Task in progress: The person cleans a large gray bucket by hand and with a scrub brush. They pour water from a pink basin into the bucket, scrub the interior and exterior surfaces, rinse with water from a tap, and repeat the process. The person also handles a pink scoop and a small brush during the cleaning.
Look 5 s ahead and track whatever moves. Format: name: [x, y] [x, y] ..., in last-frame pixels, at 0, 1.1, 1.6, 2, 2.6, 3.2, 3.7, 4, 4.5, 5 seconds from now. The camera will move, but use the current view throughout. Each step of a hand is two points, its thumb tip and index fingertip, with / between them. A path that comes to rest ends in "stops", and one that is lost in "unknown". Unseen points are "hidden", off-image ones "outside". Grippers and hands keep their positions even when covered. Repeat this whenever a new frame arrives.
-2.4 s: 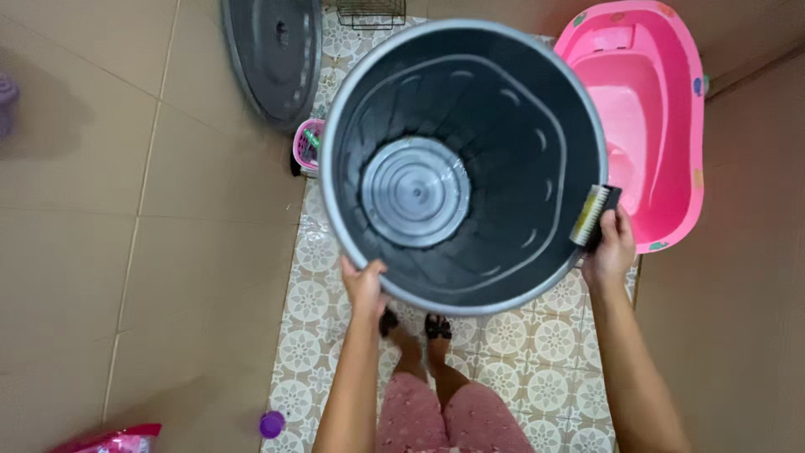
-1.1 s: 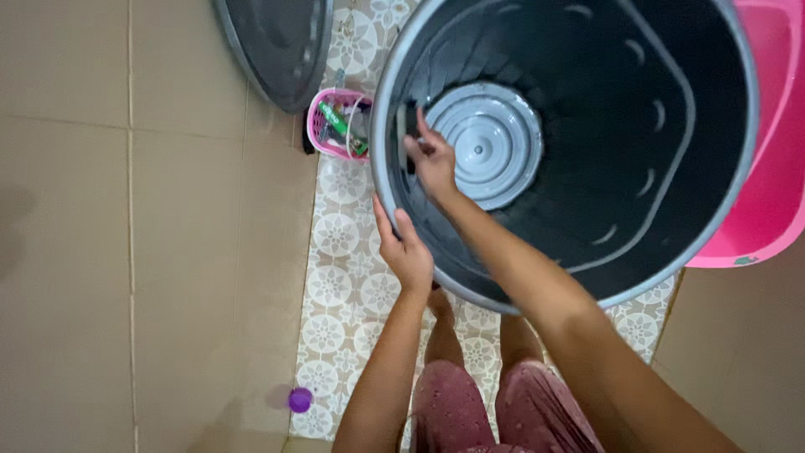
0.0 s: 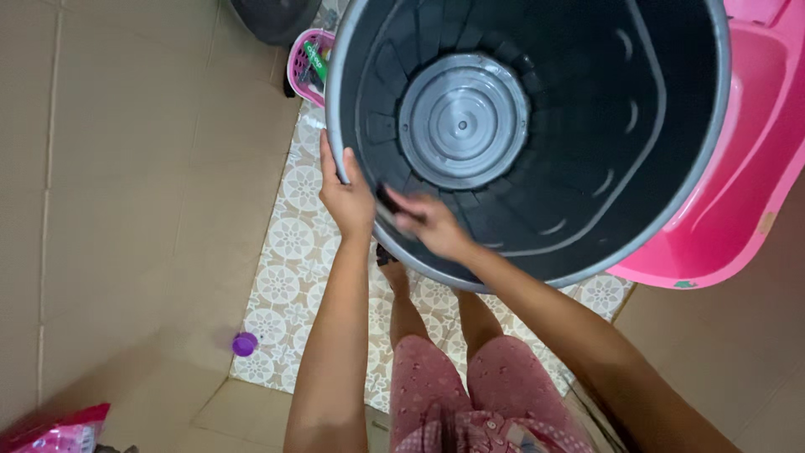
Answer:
large gray plastic bucket: [513, 111] [499, 82] [503, 93] [502, 98] [499, 107] [517, 102] [500, 100] [501, 107] [523, 83] [530, 66]
black scrub brush with white and yellow bristles: [392, 205] [385, 163] [436, 226] [442, 240] [530, 241] [671, 219] [735, 100] [734, 126] [770, 13] outside
left hand: [345, 149]/[319, 128] [345, 138]/[320, 114] [350, 138]/[317, 106] [348, 138]/[320, 102] [348, 138]/[318, 101] [580, 254]/[561, 207] [596, 271]/[585, 238] [596, 271]/[584, 237] outside outside
right hand: [399, 227]/[390, 194] [388, 166]/[392, 142] [434, 230]/[423, 210] [449, 249]/[438, 230] [527, 243]/[529, 238] [670, 231]/[653, 213] [718, 123]/[718, 107] [710, 149]/[699, 121] [739, 14]/outside outside

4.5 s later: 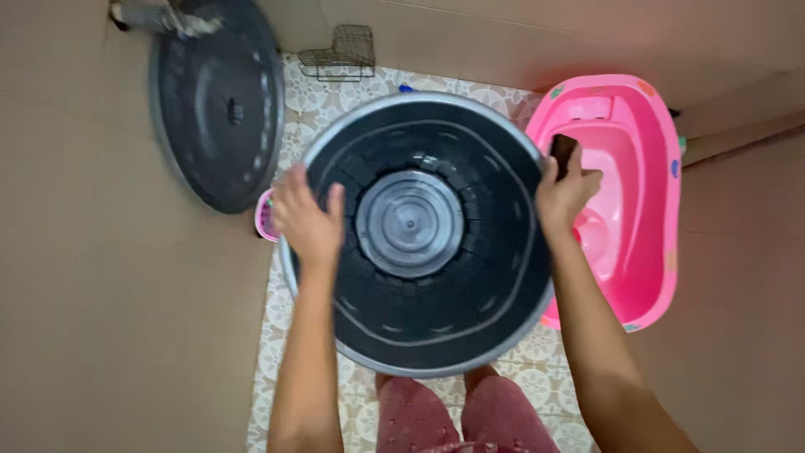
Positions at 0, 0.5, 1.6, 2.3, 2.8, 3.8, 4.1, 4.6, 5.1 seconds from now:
large gray plastic bucket: [416, 232] [414, 218] [422, 203] [415, 196] [422, 194] [427, 193] stops
black scrub brush with white and yellow bristles: [562, 155] [318, 121] [397, 133] [307, 203] [348, 185] [512, 148] [501, 142] [346, 181] [349, 188]
left hand: [345, 194]/[312, 172] [302, 170]/[293, 152] [304, 172]/[302, 153] [268, 167]/[303, 151] [318, 171]/[300, 143] [311, 176]/[299, 143] [313, 180]/[299, 147] [314, 176]/[301, 148] [314, 172]/[300, 147]
right hand: [545, 158]/[577, 140] [333, 133]/[341, 134] [385, 142]/[408, 142] [305, 211]/[316, 190] [343, 182]/[360, 172] [519, 138]/[524, 161] [502, 130]/[512, 152] [345, 181]/[359, 168] [351, 188]/[364, 174]

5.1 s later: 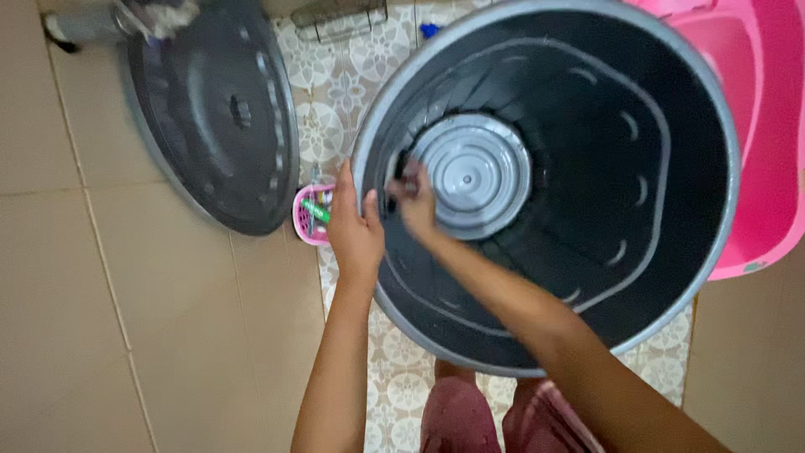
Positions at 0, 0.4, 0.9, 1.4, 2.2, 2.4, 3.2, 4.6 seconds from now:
large gray plastic bucket: [531, 186] [530, 189] [529, 185] [518, 182] [486, 165] [479, 168] [490, 181] [667, 410]
black scrub brush with white and yellow bristles: [398, 181] [404, 172] [448, 234] [507, 176] [476, 130] [433, 157] [513, 165] [717, 262]
left hand: [370, 191]/[345, 161] [373, 192]/[347, 162] [394, 199]/[383, 161] [454, 195]/[430, 170] [435, 187]/[419, 161] [436, 181]/[418, 159] [431, 189]/[423, 159] [495, 444]/[481, 424]
right hand: [401, 181]/[412, 160] [398, 180]/[411, 160] [448, 235]/[450, 220] [501, 178]/[519, 163] [475, 128]/[488, 120] [434, 159]/[432, 142] [511, 172]/[513, 155] [730, 258]/[707, 245]

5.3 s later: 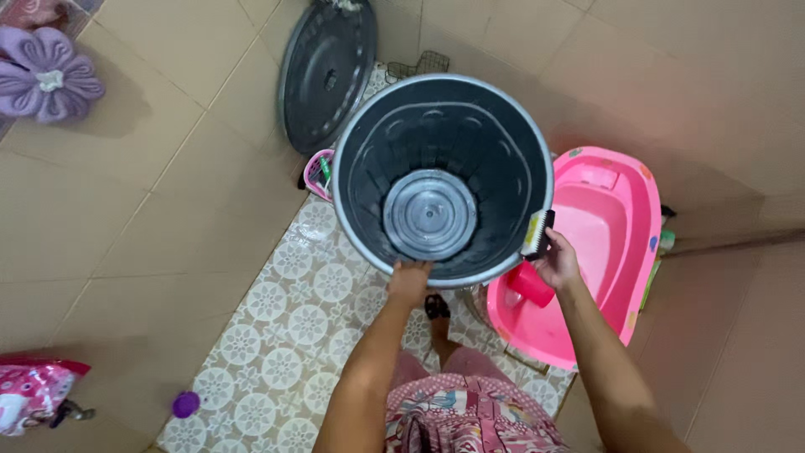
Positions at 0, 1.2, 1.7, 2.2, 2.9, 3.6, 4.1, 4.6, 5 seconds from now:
large gray plastic bucket: [441, 184] [442, 141] [454, 125] [456, 118] [465, 116] [449, 136] [447, 137] [443, 106] [459, 96]
black scrub brush with white and yellow bristles: [538, 234] [509, 127] [499, 168] [478, 146] [504, 170] [513, 180] [506, 133] [472, 123] [477, 119]
left hand: [429, 292]/[428, 265] [461, 166]/[435, 173] [460, 127]/[438, 139] [457, 120]/[438, 134] [462, 119]/[443, 133] [462, 155]/[442, 154] [453, 187]/[447, 152] [433, 146]/[426, 137] [457, 126]/[444, 118]
right hand: [550, 229]/[537, 224] [506, 142]/[518, 115] [486, 163]/[502, 148] [474, 156]/[490, 140] [491, 168]/[508, 152] [521, 178]/[517, 168] [496, 146]/[517, 113] [464, 136]/[464, 105] [466, 140]/[475, 107]

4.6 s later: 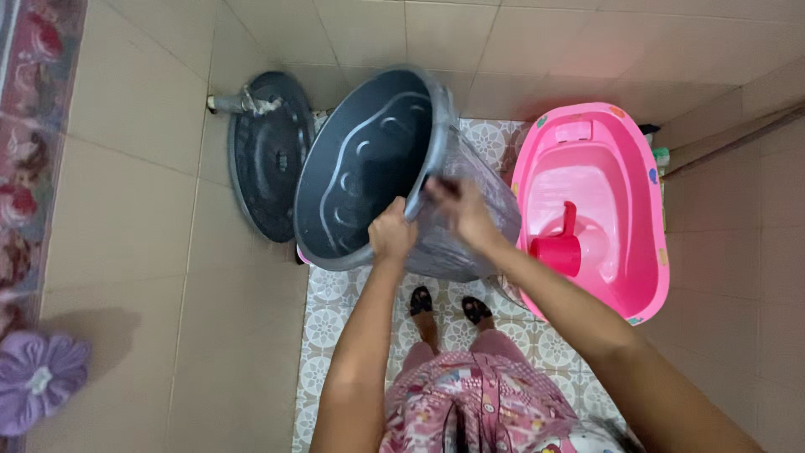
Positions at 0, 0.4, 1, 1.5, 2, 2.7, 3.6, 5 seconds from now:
large gray plastic bucket: [406, 176] [417, 161] [425, 160] [433, 155] [439, 144] [443, 143] [437, 148] [431, 148]
black scrub brush with white and yellow bristles: [444, 190] [445, 178] [437, 169] [444, 160] [455, 191] [509, 201] [478, 165] [455, 131]
left hand: [415, 217]/[404, 212] [429, 191]/[412, 188] [414, 166]/[408, 169] [427, 148]/[419, 154] [430, 139]/[418, 146] [424, 141]/[412, 150] [440, 138]/[434, 148] [422, 158]/[406, 173]
right hand: [442, 203]/[429, 179] [444, 199]/[439, 171] [432, 182]/[447, 157] [434, 177]/[448, 152] [445, 204]/[458, 184] [510, 197]/[518, 183] [489, 162]/[477, 156] [450, 139]/[464, 117]

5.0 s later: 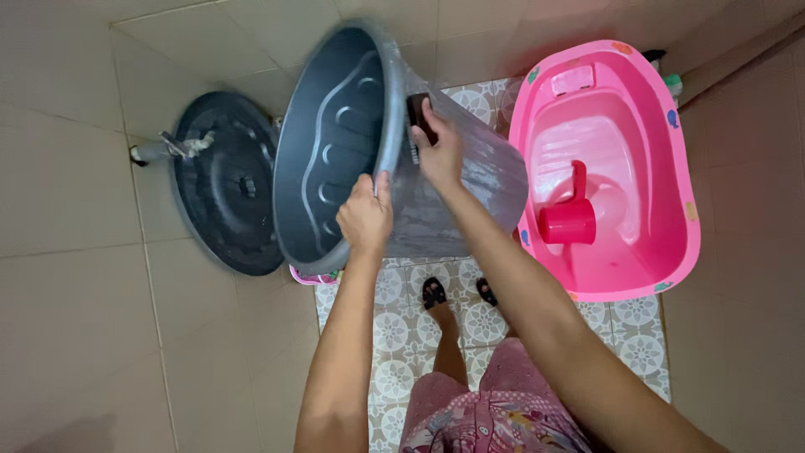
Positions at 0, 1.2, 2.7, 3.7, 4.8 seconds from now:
large gray plastic bucket: [394, 157] [410, 144] [388, 163] [406, 154] [424, 144]
black scrub brush with white and yellow bristles: [420, 125] [428, 165] [423, 143] [470, 173] [487, 189]
left hand: [384, 173]/[371, 192] [402, 154]/[395, 169] [396, 251]/[365, 254] [395, 173]/[375, 191] [406, 157]/[400, 172]
right hand: [417, 136]/[428, 105] [426, 183]/[440, 159] [441, 138]/[424, 132] [467, 167]/[481, 147] [480, 189]/[497, 168]

